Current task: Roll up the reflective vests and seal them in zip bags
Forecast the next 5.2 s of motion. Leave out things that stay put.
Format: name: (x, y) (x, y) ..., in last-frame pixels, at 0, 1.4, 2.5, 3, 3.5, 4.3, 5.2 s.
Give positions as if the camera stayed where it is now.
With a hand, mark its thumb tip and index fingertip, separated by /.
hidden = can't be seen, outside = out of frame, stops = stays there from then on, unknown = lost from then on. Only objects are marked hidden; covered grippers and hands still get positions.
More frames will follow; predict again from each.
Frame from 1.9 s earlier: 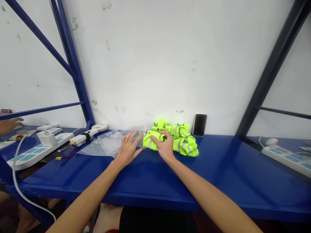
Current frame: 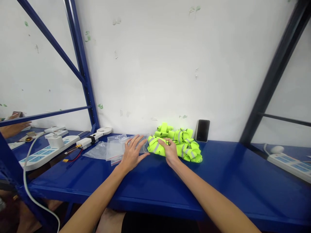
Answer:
neon yellow reflective vest: (157, 146) (145, 150) (146, 155) (129, 155) (132, 167) (130, 168) (135, 168)
clear zip bag: (135, 148) (131, 151) (134, 157) (134, 159) (135, 166) (131, 167) (137, 165)
left hand: (147, 153)/(146, 140) (145, 162)/(147, 140) (155, 166)/(154, 149) (157, 173)/(162, 144) (151, 148)/(151, 154) (145, 146)/(144, 152) (144, 145)/(145, 149)
right hand: (159, 140)/(162, 140) (147, 152)/(150, 144) (145, 158)/(149, 151) (150, 154)/(152, 163) (145, 162)/(149, 169) (145, 155)/(147, 156) (147, 155)/(148, 155)

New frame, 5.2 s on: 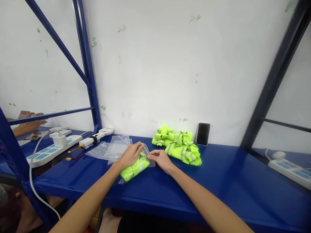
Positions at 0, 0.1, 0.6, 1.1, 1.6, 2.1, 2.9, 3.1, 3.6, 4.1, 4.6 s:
left hand: (144, 145)/(145, 149) (144, 145)/(146, 148) (145, 146)/(147, 149) (148, 147)/(149, 148) (152, 152)/(149, 158) (147, 147)/(146, 152) stops
right hand: (147, 156)/(148, 156) (149, 155)/(147, 155) (149, 156)/(150, 155) (150, 153)/(147, 150) (155, 147)/(153, 154) (150, 159)/(150, 160) (149, 156)/(150, 156) (149, 156)/(150, 156) (149, 155)/(150, 156) (149, 156)/(150, 157) (148, 153)/(148, 155)

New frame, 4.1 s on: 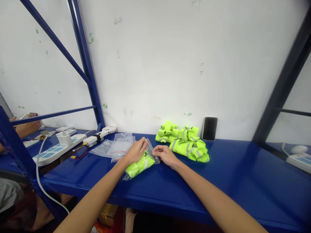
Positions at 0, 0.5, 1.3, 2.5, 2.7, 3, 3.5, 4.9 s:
neon yellow reflective vest: (140, 165) (140, 165) (141, 166) (141, 166) (140, 167) (140, 167) (139, 164) (142, 159)
left hand: (149, 142)/(147, 147) (150, 143)/(147, 148) (150, 143)/(148, 148) (151, 144)/(150, 149) (152, 145)/(151, 149) (150, 145)/(149, 149) (141, 141)/(139, 146) (133, 143)/(134, 145)
right hand: (152, 154)/(154, 154) (151, 151)/(151, 153) (152, 150)/(152, 151) (151, 148)/(151, 150) (151, 147)/(151, 150) (151, 149)/(152, 152) (154, 153)/(155, 156) (156, 149)/(154, 152)

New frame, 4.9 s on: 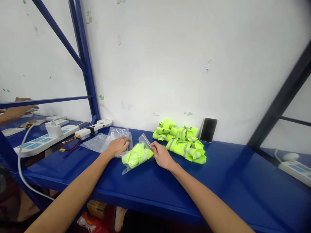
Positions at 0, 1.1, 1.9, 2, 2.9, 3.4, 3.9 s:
neon yellow reflective vest: (138, 156) (134, 128) stops
clear zip bag: (138, 154) (136, 128) stops
neon yellow reflective vest: (166, 129) (160, 131) (164, 125) (163, 119) (140, 167) (147, 169) (146, 174)
clear zip bag: (119, 139) (109, 141) (115, 145) stops
left hand: (129, 139)/(129, 140) (118, 130)/(118, 127) (141, 132)/(140, 124) (136, 130)/(135, 123) (142, 136)/(148, 137) (149, 147)/(152, 139) (145, 138)/(146, 137)
right hand: (153, 147)/(151, 150) (162, 121)/(160, 116) (171, 118)/(173, 115) (174, 112)/(175, 109) (156, 152)/(151, 143) (163, 137)/(162, 134) (156, 146)/(155, 141)

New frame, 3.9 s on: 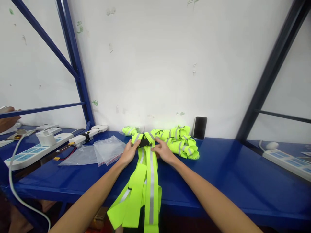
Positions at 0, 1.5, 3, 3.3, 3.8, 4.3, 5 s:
neon yellow reflective vest: (143, 175) (144, 178) (141, 180) (144, 176) (145, 166) (145, 158) (144, 156)
left hand: (141, 140)/(142, 139) (144, 143)/(144, 140) (144, 148)/(145, 142) (145, 142)/(142, 134) (143, 139)/(147, 139) (146, 146)/(143, 136) (144, 147)/(142, 140)
right hand: (152, 147)/(150, 142) (152, 142)/(151, 140) (153, 140)/(151, 141) (155, 142)/(155, 139) (153, 147)/(152, 139) (152, 144)/(155, 135) (149, 141)/(148, 141)

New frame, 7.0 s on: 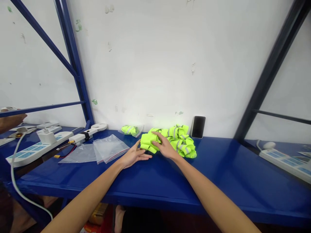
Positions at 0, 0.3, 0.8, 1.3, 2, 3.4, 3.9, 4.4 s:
neon yellow reflective vest: (150, 142) (146, 146) (144, 148) (145, 149) (146, 143) (144, 147) (145, 146) (141, 146)
clear zip bag: (111, 148) (111, 148) (111, 148) (111, 147) (119, 145) (127, 144) (129, 146) (126, 144)
left hand: (147, 150)/(146, 140) (147, 146)/(143, 138) (140, 141)/(142, 140) (120, 152)/(115, 153) (136, 142)/(136, 145) (145, 157)/(145, 136) (147, 155)/(146, 136) (140, 153)/(143, 138)
right hand: (153, 142)/(152, 133) (151, 140)/(147, 138) (143, 141)/(146, 141) (148, 140)/(149, 140) (150, 136)/(149, 136) (147, 140)/(149, 136) (146, 140)/(148, 136) (145, 145)/(143, 137)

